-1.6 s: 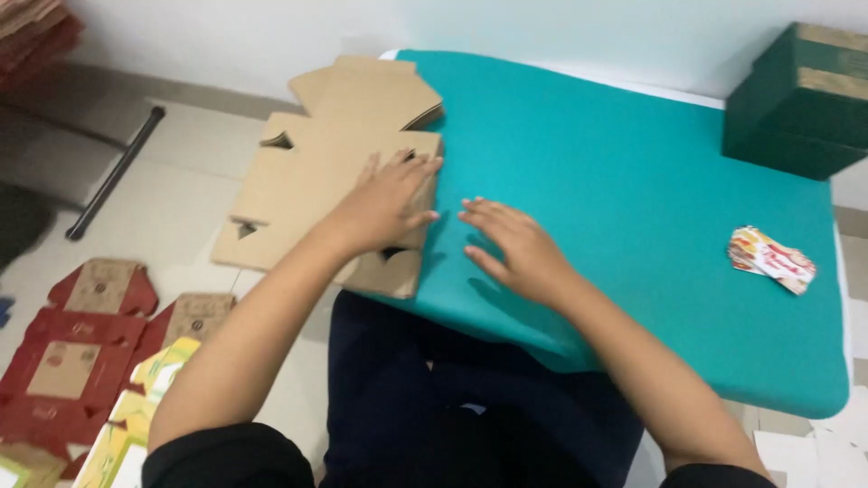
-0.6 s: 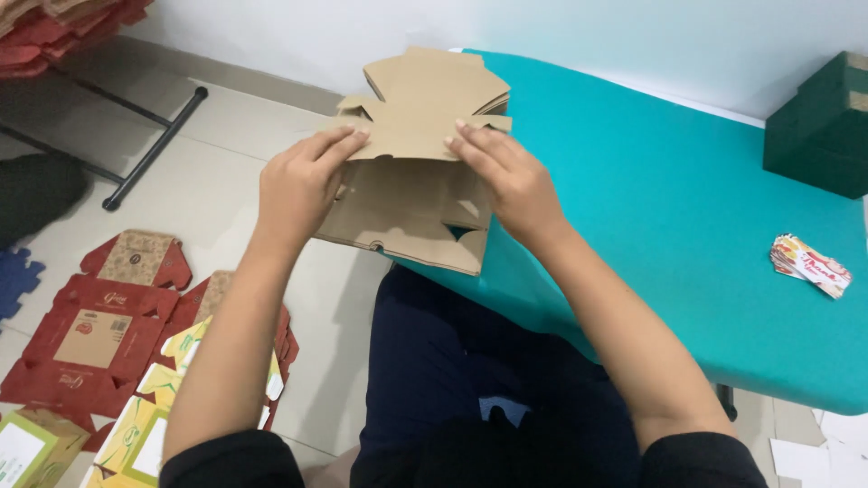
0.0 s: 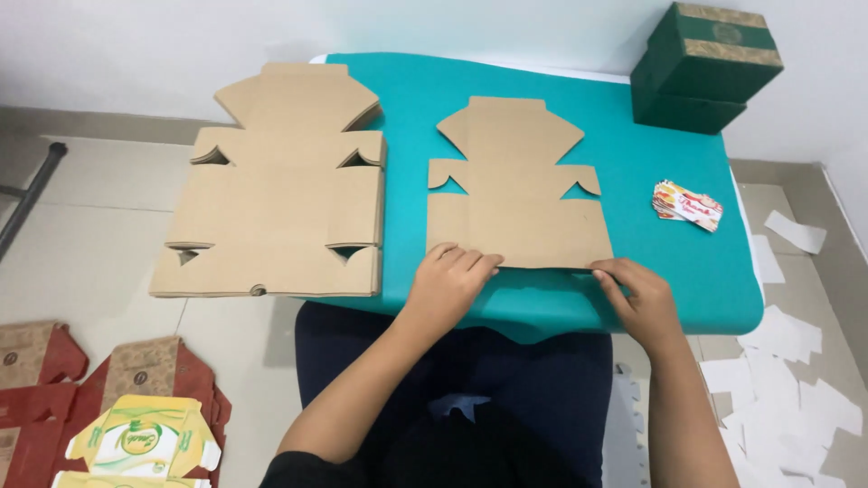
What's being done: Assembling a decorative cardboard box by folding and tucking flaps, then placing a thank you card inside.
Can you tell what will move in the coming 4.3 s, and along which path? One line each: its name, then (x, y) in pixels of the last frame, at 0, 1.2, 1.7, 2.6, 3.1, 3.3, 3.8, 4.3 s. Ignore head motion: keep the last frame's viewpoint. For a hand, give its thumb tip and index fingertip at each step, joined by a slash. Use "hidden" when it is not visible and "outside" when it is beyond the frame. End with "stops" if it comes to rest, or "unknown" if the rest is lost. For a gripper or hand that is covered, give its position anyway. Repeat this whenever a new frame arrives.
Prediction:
green and brown cardboard box blank: (515, 194) (524, 200) (524, 198) (533, 232) (529, 233) (529, 232) (532, 229) (533, 224)
left hand: (496, 266)/(495, 260) (502, 319)/(484, 268) (483, 314)/(479, 269) (533, 333)/(518, 274) (530, 343)/(519, 276) (532, 358)/(530, 279) (508, 345)/(487, 275) (480, 275)/(448, 221)
right hand: (593, 270)/(586, 267) (574, 284)/(562, 267) (550, 279)/(547, 258) (560, 210)/(557, 212) (568, 292)/(562, 280) (562, 296)/(567, 287) (555, 295)/(553, 283) (572, 278)/(586, 261)

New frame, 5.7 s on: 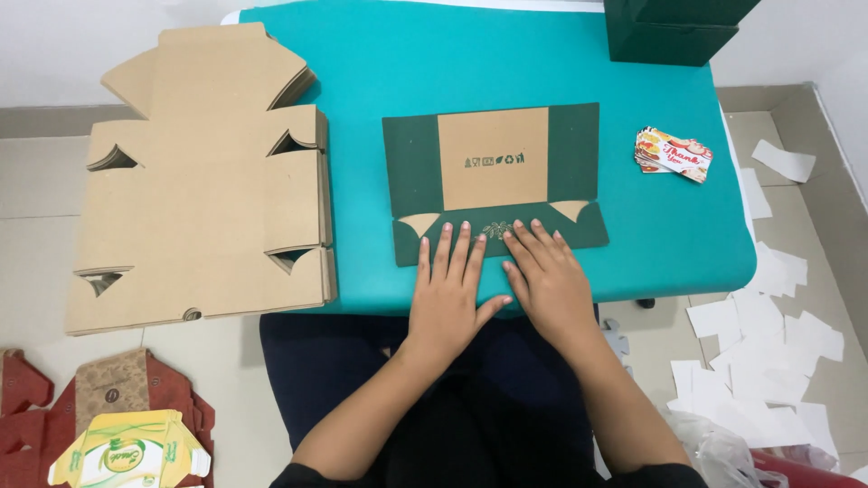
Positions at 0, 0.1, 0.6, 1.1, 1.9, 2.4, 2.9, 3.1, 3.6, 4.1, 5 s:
green and brown cardboard box blank: (494, 179) (494, 179) (491, 178) (493, 177) (549, 117) (465, 179) (481, 190) stops
left hand: (513, 298)/(484, 237) (512, 304)/(491, 242) (486, 325)/(457, 265) (491, 326)/(456, 264) (482, 328)/(464, 258) (384, 273)/(413, 246) (353, 309)/(364, 265) (372, 294)/(365, 265) (398, 269)/(388, 241) (395, 271)/(378, 237) (378, 265)/(386, 235)
right hand: (504, 261)/(504, 234) (505, 260)/(503, 235) (551, 254)/(546, 248) (535, 230)/(520, 231) (621, 194)/(620, 158) (473, 258)/(454, 237) (466, 270)/(471, 245) (434, 276)/(419, 257) (424, 267)/(398, 254) (408, 262)/(394, 239) (409, 300)/(397, 268)

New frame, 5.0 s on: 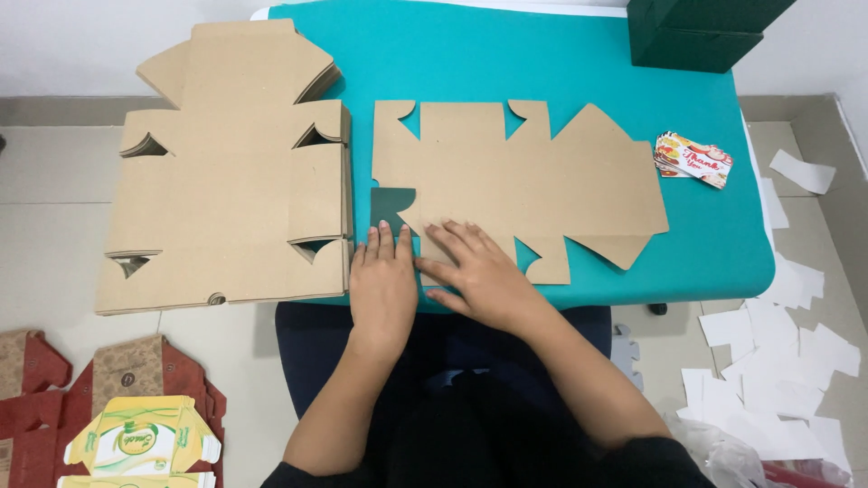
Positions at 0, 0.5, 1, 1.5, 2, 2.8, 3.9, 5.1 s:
left hand: (397, 259)/(406, 229) (393, 260)/(406, 231) (411, 261)/(428, 233) (409, 266)/(427, 234) (521, 290)/(523, 230) (542, 309)/(514, 229) (542, 312)/(524, 232) (584, 309)/(562, 235)
right hand: (427, 294)/(416, 262) (484, 220)/(490, 167) (440, 248)/(433, 236) (512, 249)/(502, 236) (511, 271)/(508, 246) (565, 256)/(564, 236) (547, 244)/(551, 236) (608, 265)/(610, 240)

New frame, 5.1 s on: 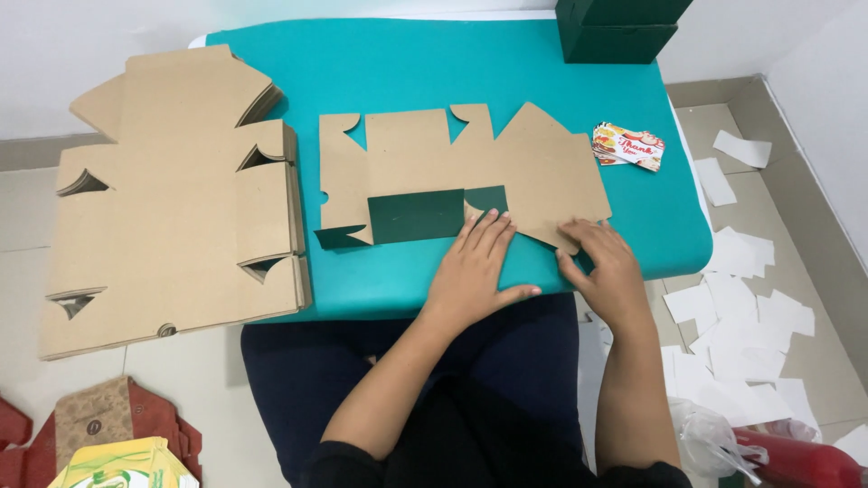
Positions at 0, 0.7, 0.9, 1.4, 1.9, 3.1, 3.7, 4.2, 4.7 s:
green and brown cardboard box blank: (454, 179) (457, 178) (457, 178) (457, 178) (456, 178) (448, 180) (448, 180) (443, 206) (427, 180)
left hand: (540, 297)/(513, 228) (540, 294)/(521, 233) (537, 300)/(521, 234) (536, 302)/(520, 237) (565, 304)/(551, 234) (580, 301)/(579, 233) (580, 301)/(580, 242) (535, 332)/(539, 322) (371, 269)/(391, 273)
right hand: (559, 252)/(558, 228) (554, 235)/(558, 223) (526, 250)/(525, 233) (556, 255)/(566, 241) (560, 246)/(565, 239) (576, 223)/(583, 201) (573, 186)/(575, 154) (551, 327)/(539, 242) (504, 279)/(484, 256)

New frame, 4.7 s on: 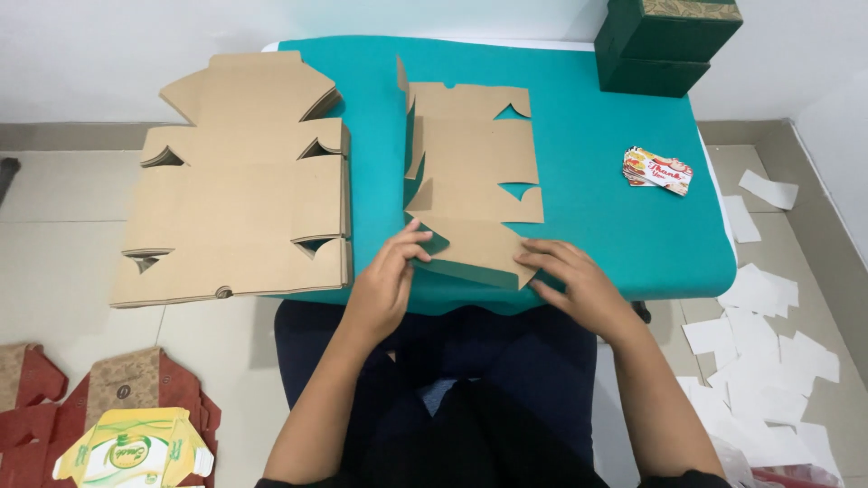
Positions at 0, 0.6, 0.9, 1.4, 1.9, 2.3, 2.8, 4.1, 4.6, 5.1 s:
green and brown cardboard box blank: (469, 183) (452, 184) (462, 186) (476, 188) (501, 217) (500, 218) (498, 216) (495, 208) stops
left hand: (412, 258)/(429, 264) (404, 284)/(373, 243) (367, 249)/(354, 214) (364, 244)/(359, 215) (413, 269)/(395, 242) (425, 270)/(395, 245) (428, 269)/(417, 239) (450, 266)/(423, 244) (478, 305)/(442, 248) (481, 307)/(443, 251)
right hand: (531, 284)/(514, 260) (433, 266)/(435, 265) (415, 250)/(402, 242) (410, 231)/(413, 220) (411, 229)/(410, 216) (412, 241)/(404, 228) (425, 284)/(425, 248) (464, 252)/(453, 239) (453, 269)/(448, 244) (477, 265)/(470, 253)

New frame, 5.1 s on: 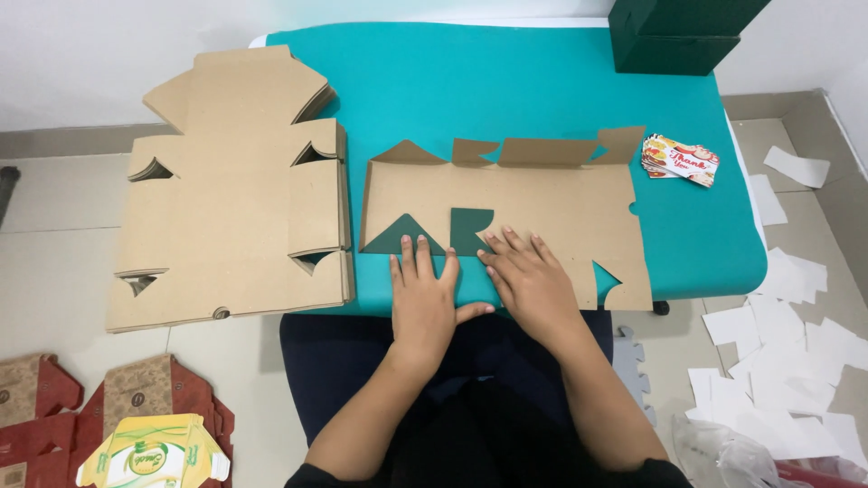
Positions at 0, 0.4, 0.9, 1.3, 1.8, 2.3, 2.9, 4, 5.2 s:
left hand: (491, 312)/(450, 254) (494, 313)/(450, 256) (495, 319)/(450, 256) (494, 320)/(449, 256) (493, 319)/(450, 256) (494, 317)/(449, 256) (583, 332)/(589, 253) (604, 342)/(602, 258) (548, 244)/(551, 239)
right hand: (487, 269)/(478, 255) (488, 280)/(489, 256) (550, 301)/(544, 276) (573, 238)/(606, 202) (507, 270)/(499, 249) (575, 273)/(571, 258) (573, 306)/(580, 264) (618, 258)/(627, 244) (605, 244)/(601, 235)

